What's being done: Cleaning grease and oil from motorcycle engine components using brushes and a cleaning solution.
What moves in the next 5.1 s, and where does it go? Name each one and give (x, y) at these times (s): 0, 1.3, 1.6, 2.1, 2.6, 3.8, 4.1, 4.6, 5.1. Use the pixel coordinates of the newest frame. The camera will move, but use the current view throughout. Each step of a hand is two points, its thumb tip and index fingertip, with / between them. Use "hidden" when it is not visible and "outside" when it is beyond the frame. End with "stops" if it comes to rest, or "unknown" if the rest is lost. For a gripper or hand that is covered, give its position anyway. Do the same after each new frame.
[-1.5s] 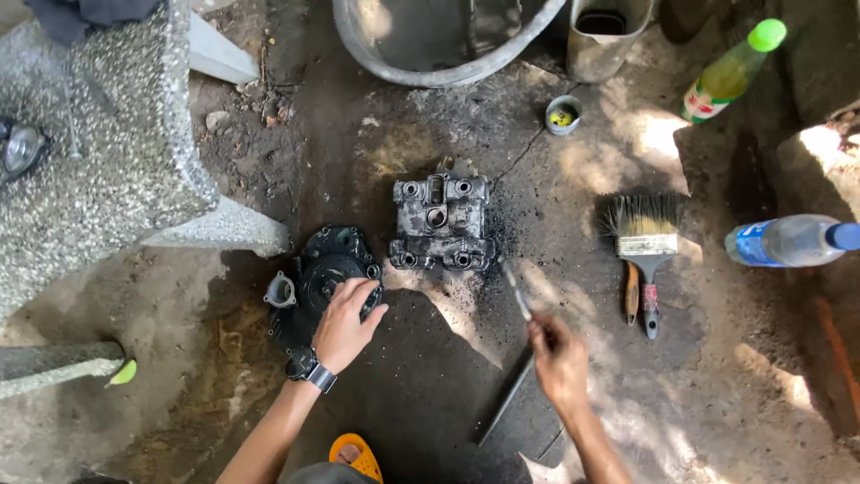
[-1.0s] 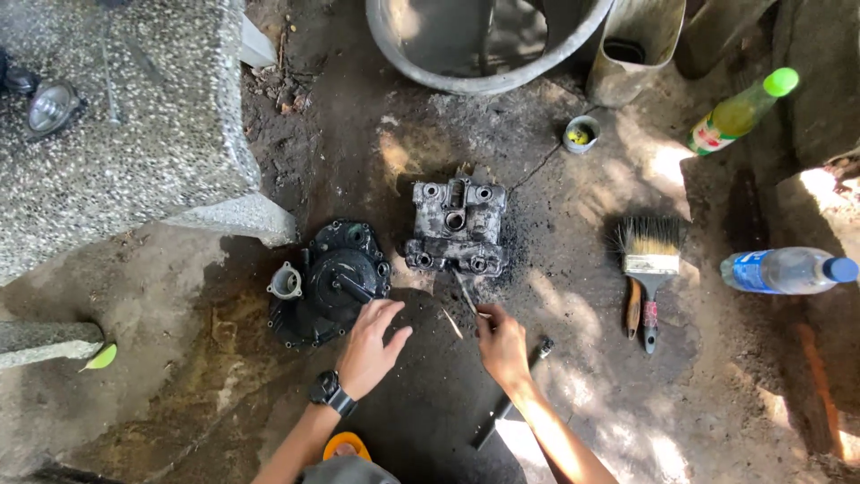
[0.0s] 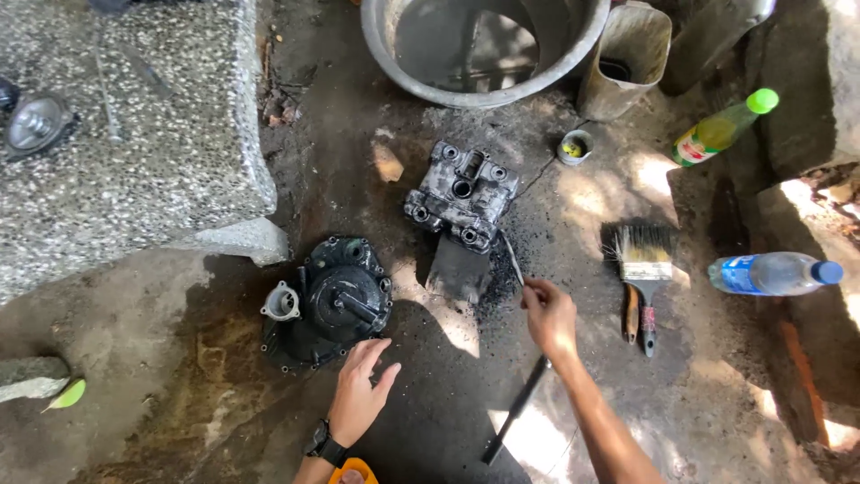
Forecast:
blue-handled toothbrush: (516, 266) (498, 221) (486, 214) (494, 210) (547, 254) (529, 316) (504, 269) (467, 250) (469, 219)
square black cylinder head cover: (462, 196) (448, 188) (436, 189) (432, 188) (437, 190) (437, 190) (437, 190) (417, 181) (390, 162)
large rounded black clutch cover: (332, 302) (332, 302) (332, 302) (332, 302) (332, 302) (349, 306) stops
left hand: (397, 366)/(388, 339) (395, 364)/(387, 337) (395, 365)/(387, 339) (363, 365)/(353, 342) (268, 327)/(258, 326) (295, 302)/(286, 298) stops
right hand: (529, 289)/(527, 279) (507, 227)/(506, 224) (500, 217)/(500, 217) (508, 214)/(509, 215) (570, 272)/(567, 267) (545, 347)/(541, 335) (519, 283)/(518, 277) (480, 259)/(476, 262) (467, 229)/(469, 240)

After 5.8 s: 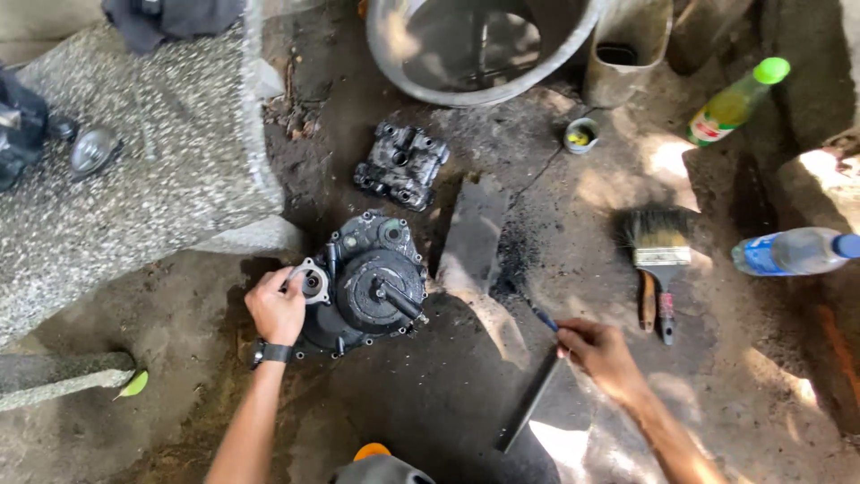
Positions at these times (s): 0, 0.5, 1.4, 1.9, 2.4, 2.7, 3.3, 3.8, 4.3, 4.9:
blue-handled toothbrush: (540, 315) (570, 344) (535, 326) (559, 306) (585, 135) (581, 143) (508, 232) (497, 226) (511, 228) (544, 247)
large rounded black clutch cover: (363, 285) (466, 245) (468, 227) stops
left hand: (299, 274)/(292, 268) (425, 200)/(430, 197) (429, 240)/(413, 218) (418, 252)/(416, 214) stops
right hand: (563, 335)/(555, 330) (591, 367)/(580, 362) (554, 349)/(544, 345) (574, 329)/(564, 322) (603, 143)/(600, 146) (603, 145)/(600, 153) (526, 244)/(524, 235) (518, 236)/(515, 229) (530, 240)/(530, 233) (559, 263)/(557, 253)

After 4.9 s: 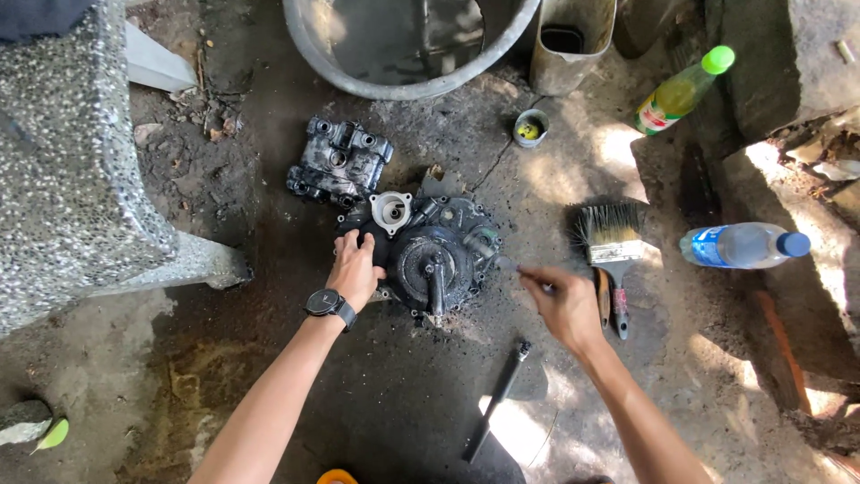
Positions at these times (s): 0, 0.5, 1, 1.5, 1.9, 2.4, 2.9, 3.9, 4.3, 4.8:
blue-handled toothbrush: (508, 263) (492, 252) (493, 255) (499, 259) (494, 263) (527, 271) (509, 247) (514, 260) (522, 287) (499, 319)
left hand: (377, 274)/(368, 235) (378, 274)/(367, 234) (378, 273)/(368, 233) (379, 273)/(369, 234) (378, 273)/(368, 235) (377, 273)/(367, 234) (378, 275)/(368, 235) (377, 280)/(364, 240) (377, 289)/(361, 259) (373, 305)/(356, 254)
right hand: (524, 282)/(523, 269) (511, 269)/(511, 268) (509, 273)/(506, 266) (516, 279)/(515, 273) (512, 290)/(509, 280) (541, 292)/(540, 286) (527, 267)/(527, 260) (523, 278)/(524, 270) (532, 308)/(531, 302) (511, 333)/(505, 330)

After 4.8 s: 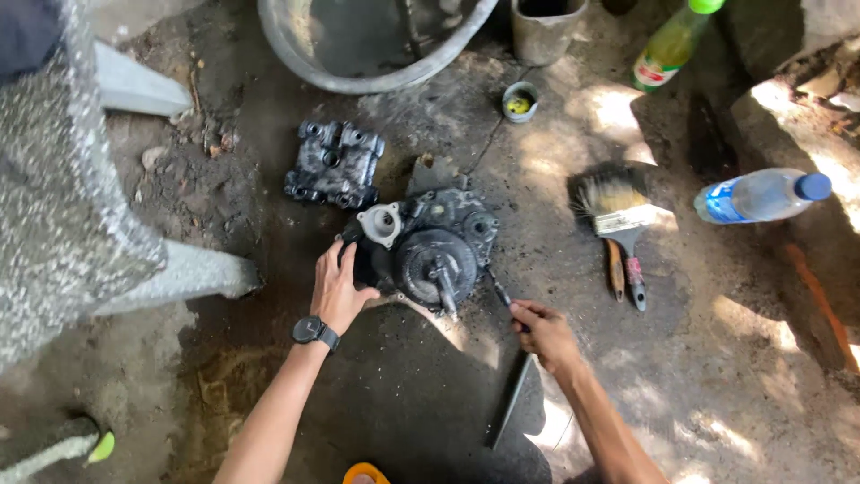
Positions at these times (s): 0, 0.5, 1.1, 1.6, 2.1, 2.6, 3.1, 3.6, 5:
blue-handled toothbrush: (503, 294) (506, 299) (488, 226) (526, 172) (529, 114) (559, 143) (522, 110) (523, 190) (489, 205)
large rounded black clutch cover: (423, 250) (431, 256) (410, 236) (430, 230) (427, 224) (415, 224) (412, 226) (406, 224) (405, 226)
left hand: (375, 292)/(352, 244) (357, 261)/(357, 260) (350, 291)/(360, 294) (400, 301)/(398, 301) (372, 280)/(386, 288) (369, 287)/(389, 285) (373, 286)/(377, 277) stops
right hand: (516, 307)/(511, 306) (522, 311)/(517, 312) (504, 237)/(501, 239) (534, 189)/(530, 190) (544, 125)/(546, 120) (571, 167)/(575, 157) (540, 115)/(538, 121) (550, 210)/(543, 207) (500, 231)/(498, 223)

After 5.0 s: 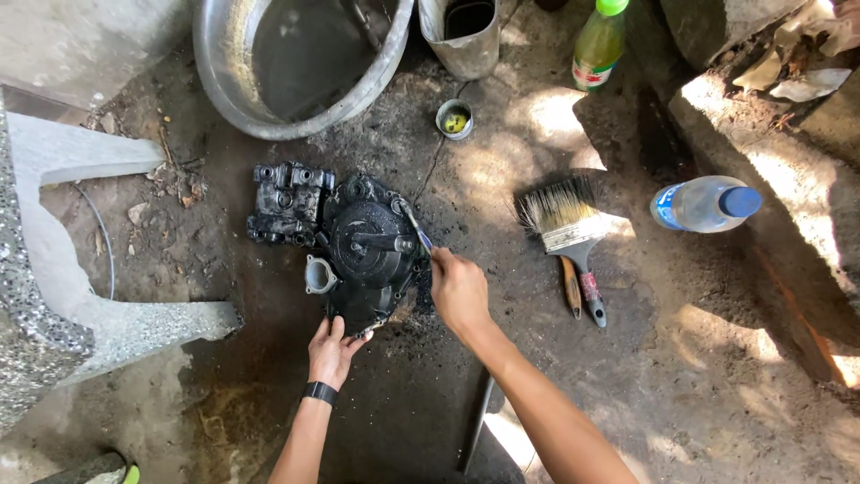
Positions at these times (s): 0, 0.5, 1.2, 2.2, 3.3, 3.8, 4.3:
blue-handled toothbrush: (422, 235) (444, 232) (430, 234) (435, 264) (433, 267) (468, 126) (472, 125)
right hand: (435, 261)/(434, 253) (456, 254)/(456, 245) (446, 257)/(443, 248) (449, 292)/(448, 278) (444, 296)/(445, 281) (480, 127)/(480, 128) (491, 131)/(493, 136)

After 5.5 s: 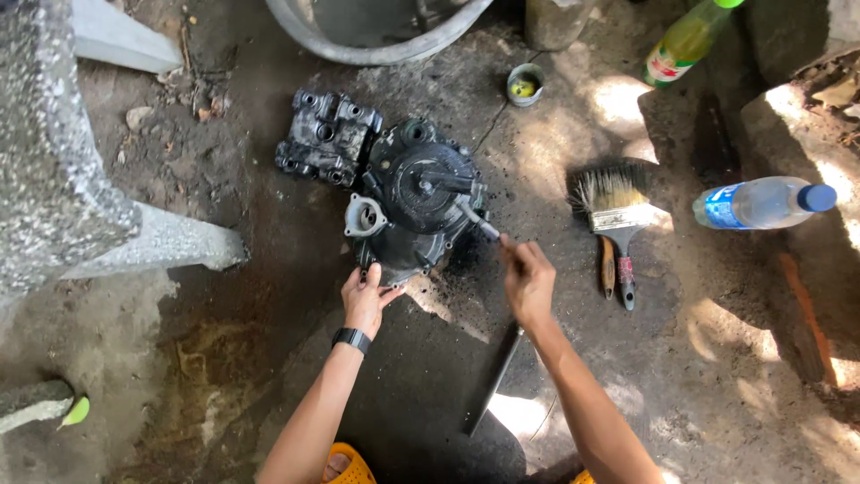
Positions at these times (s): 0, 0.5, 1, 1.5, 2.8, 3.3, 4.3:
blue-handled toothbrush: (484, 225) (453, 242) (501, 198) (546, 88) (456, 228) (464, 226) (458, 206)
left hand: (376, 264)/(379, 262) (384, 261)/(385, 258) (388, 263)/(389, 262) (387, 265)/(388, 266) (392, 260)/(389, 260) stops
right hand: (501, 251)/(499, 249) (484, 263)/(476, 252) (529, 229)/(526, 225) (569, 92)/(565, 91) (470, 232)/(465, 224) (492, 236)/(481, 227) (480, 229)/(479, 220)

